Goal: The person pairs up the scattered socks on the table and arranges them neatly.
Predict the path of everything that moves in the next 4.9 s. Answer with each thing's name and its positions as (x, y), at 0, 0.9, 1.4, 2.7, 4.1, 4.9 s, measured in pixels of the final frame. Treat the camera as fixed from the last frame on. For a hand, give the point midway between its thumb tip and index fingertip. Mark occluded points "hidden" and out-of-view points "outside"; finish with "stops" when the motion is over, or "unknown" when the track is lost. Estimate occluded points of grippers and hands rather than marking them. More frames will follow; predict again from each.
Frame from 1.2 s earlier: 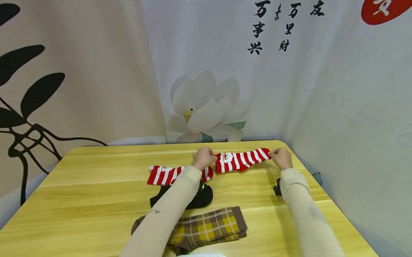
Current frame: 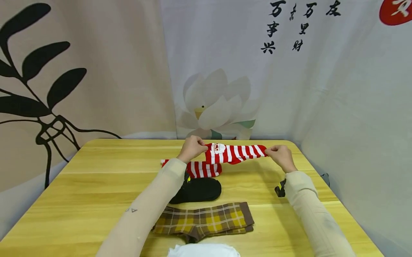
red and white striped Santa sock: (235, 153) (204, 158) (191, 162) (193, 167) stops
left hand: (202, 149) (172, 153) (157, 158) (160, 163) (166, 173) (173, 179)
right hand: (262, 152) (234, 157) (220, 162) (221, 168) (223, 175) unknown

